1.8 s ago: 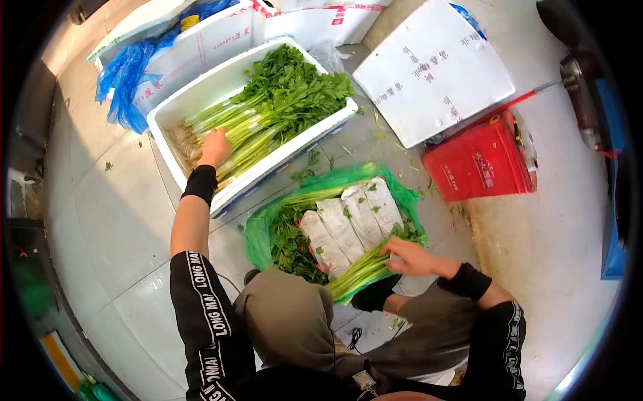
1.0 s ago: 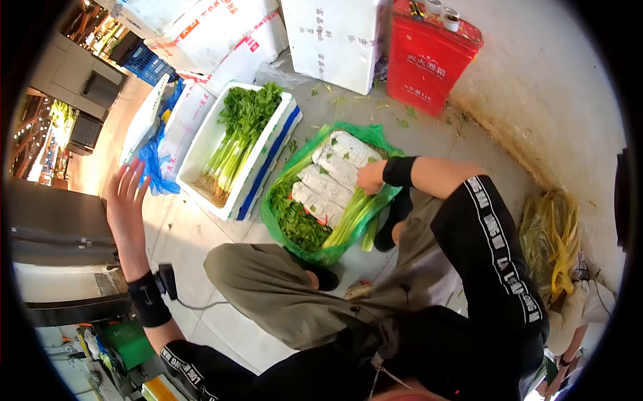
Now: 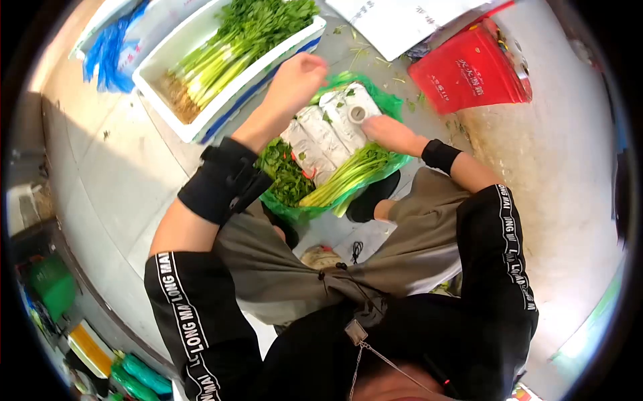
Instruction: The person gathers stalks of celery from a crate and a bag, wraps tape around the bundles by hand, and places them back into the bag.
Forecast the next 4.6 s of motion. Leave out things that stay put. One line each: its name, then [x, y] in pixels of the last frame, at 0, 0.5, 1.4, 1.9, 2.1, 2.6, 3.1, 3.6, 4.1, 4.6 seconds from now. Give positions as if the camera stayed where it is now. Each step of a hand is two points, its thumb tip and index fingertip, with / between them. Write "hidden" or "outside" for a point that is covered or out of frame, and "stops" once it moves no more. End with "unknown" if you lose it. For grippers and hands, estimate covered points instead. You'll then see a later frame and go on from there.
celery bunch with roots: [349, 174] [349, 174] [349, 174] [355, 170] [351, 169] [323, 152] [409, 88] [491, 80] [396, 69] [360, 91]
left hand: [328, 67]/[328, 64] [330, 75]/[328, 70] [341, 96]/[339, 91] [344, 107]/[346, 107] [342, 109]/[342, 108] [305, 51]/[309, 54] [303, 44]/[308, 73] [342, 81]/[341, 84] [430, 80]/[406, 22] [390, 69]/[385, 46]
right hand: [376, 140]/[368, 125] [338, 199]/[322, 186] [332, 200]/[316, 184] [328, 199]/[315, 186] [327, 194]/[315, 180] [325, 162]/[311, 143] [393, 77]/[387, 43] [504, 45]/[511, 27] [404, 7]/[423, 4] [371, 46]/[383, 23]

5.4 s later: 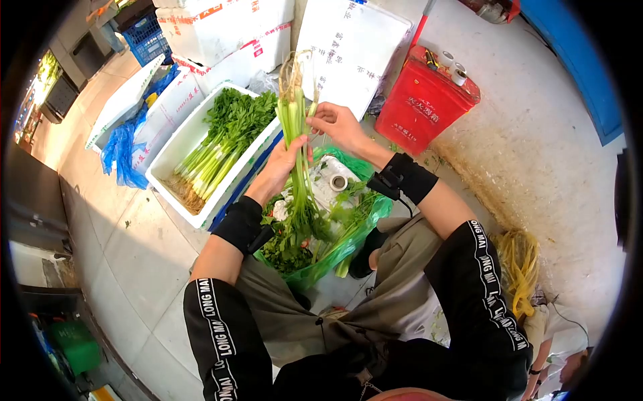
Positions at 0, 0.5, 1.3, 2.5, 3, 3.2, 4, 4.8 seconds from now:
celery bunch with roots: [299, 165] [300, 169] [303, 168] [309, 182] [318, 184] [316, 187] [317, 186] [310, 180]
left hand: [303, 131]/[311, 141] [301, 129]/[316, 133] [307, 131]/[320, 137] [327, 152]/[308, 144] [336, 151]/[322, 146] [335, 152]/[323, 142] [336, 166]/[319, 151] [326, 161]/[324, 155]
right hand: [307, 121]/[307, 115] [313, 115]/[316, 107] [322, 108]/[326, 104] [300, 136]/[320, 122] [307, 126]/[323, 110] [303, 135]/[322, 117] [307, 124]/[323, 115] [324, 114]/[323, 111]

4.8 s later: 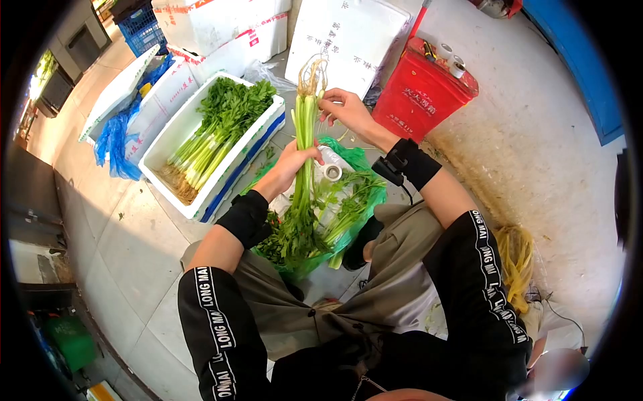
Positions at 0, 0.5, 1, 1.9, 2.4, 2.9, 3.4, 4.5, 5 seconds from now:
celery bunch with roots: [304, 168] [308, 175] [313, 172] [314, 159] [312, 159] [311, 162] [308, 166] [259, 167] [261, 173]
white tape roll: [333, 172] [333, 172] [333, 172] [333, 172] [333, 172] [333, 172] [333, 172] [327, 171] [307, 146]
left hand: [321, 149]/[319, 143] [326, 151]/[314, 142] [333, 158]/[317, 150] [327, 142]/[325, 142] [327, 132]/[324, 134] [325, 137]/[323, 142] [322, 136]/[320, 142] [277, 132]/[270, 146] [281, 134]/[280, 140]
right hand: [320, 101]/[319, 99] [305, 113]/[307, 101] [309, 102]/[317, 97] [301, 104]/[301, 108] [300, 102]/[304, 110] [297, 107]/[304, 115] [295, 108]/[304, 101] [332, 180]/[333, 170] [312, 143]/[319, 140]

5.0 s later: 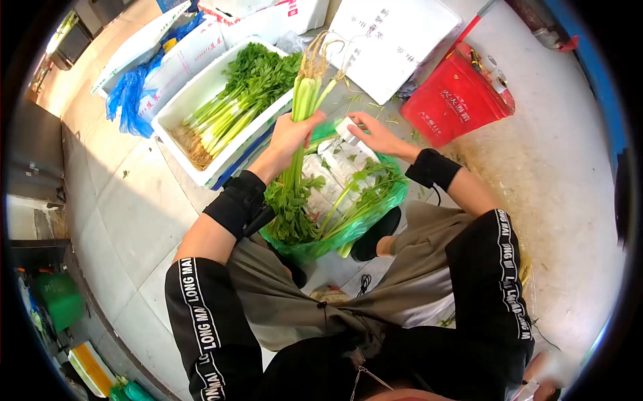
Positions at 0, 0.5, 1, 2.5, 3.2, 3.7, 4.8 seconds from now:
celery bunch with roots: [295, 150] [314, 151] [318, 152] [328, 169] [328, 169] [320, 166] [327, 154]
white tape roll: [348, 130] [374, 147] [387, 139] [384, 151] [383, 151] [375, 147] [377, 143]
left hand: [325, 113]/[321, 119] [347, 130]/[342, 134] [351, 132]/[348, 128] [358, 153]/[362, 134] [361, 150]/[361, 129] [355, 142]/[349, 120] [368, 151]/[367, 131]
right hand: [350, 127]/[356, 126] [365, 138]/[369, 134] [374, 113]/[363, 120] [358, 129]/[354, 118] [358, 128]/[355, 116] [353, 140]/[370, 116] [367, 153]/[364, 124]

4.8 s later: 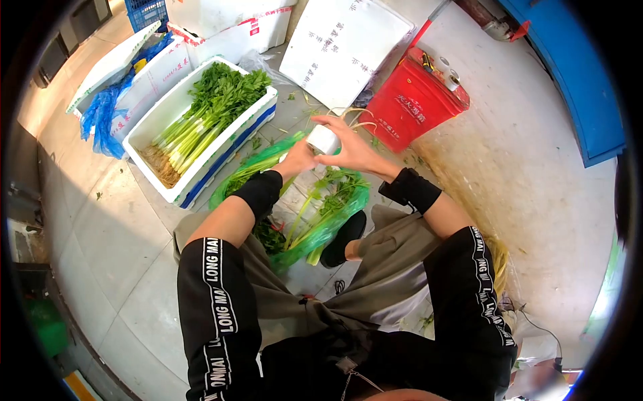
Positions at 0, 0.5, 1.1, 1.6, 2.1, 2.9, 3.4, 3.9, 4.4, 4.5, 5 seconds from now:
celery bunch with roots: [286, 163] [288, 185] [277, 160] [273, 158] [274, 184] [267, 155] [265, 176] [268, 178] [278, 160] [268, 155] [260, 169]
white tape roll: [323, 140] [328, 143] [323, 154] [305, 142] [309, 139] [311, 152] [308, 142] [316, 133] [316, 133] [315, 152] [300, 152]
left hand: [324, 157]/[322, 138] [326, 194]/[332, 178] [304, 162]/[301, 158] [303, 144]/[296, 138] [307, 179]/[310, 168] [290, 146]/[281, 141] [299, 163]/[297, 154] [299, 179]/[294, 171] [301, 170]/[302, 156] [297, 157]/[296, 145] [292, 153]/[291, 142]
right hand: [319, 155]/[315, 129] [341, 157]/[325, 146] [317, 158]/[315, 141] [298, 149]/[302, 121] [304, 129]/[292, 138] [301, 165]/[309, 148] [297, 144]/[291, 135] [313, 114]/[304, 129] [321, 158]/[314, 146] [308, 161]/[308, 149] [295, 163]/[294, 135]

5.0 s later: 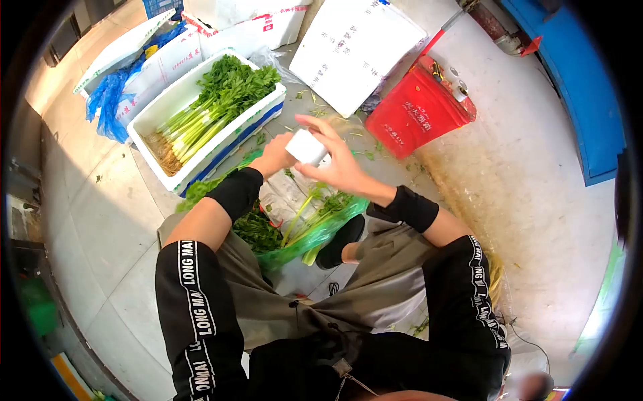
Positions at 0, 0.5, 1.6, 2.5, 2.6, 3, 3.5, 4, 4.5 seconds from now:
celery bunch with roots: [263, 163] [267, 174] [260, 158] [280, 165] [279, 157] [275, 146] [274, 163] [279, 180] [280, 161]
white tape roll: [306, 148] [323, 132] [306, 145] [321, 132] [315, 129] [318, 144] [305, 152] [317, 128] [312, 118]
left hand: [297, 151]/[297, 139] [300, 177]/[294, 167] [294, 143]/[288, 133] [310, 175]/[305, 164] [307, 165]/[300, 159] [300, 140]/[296, 134] [314, 168]/[321, 145] [317, 196]/[315, 174] [311, 166]/[306, 160]
right hand: [301, 159]/[302, 130] [320, 116]/[307, 127] [296, 158]/[299, 131] [324, 157]/[316, 142] [317, 156]/[316, 135] [308, 157]/[314, 140] [298, 161]/[292, 145] [330, 143]/[311, 132] [322, 137]/[316, 131]

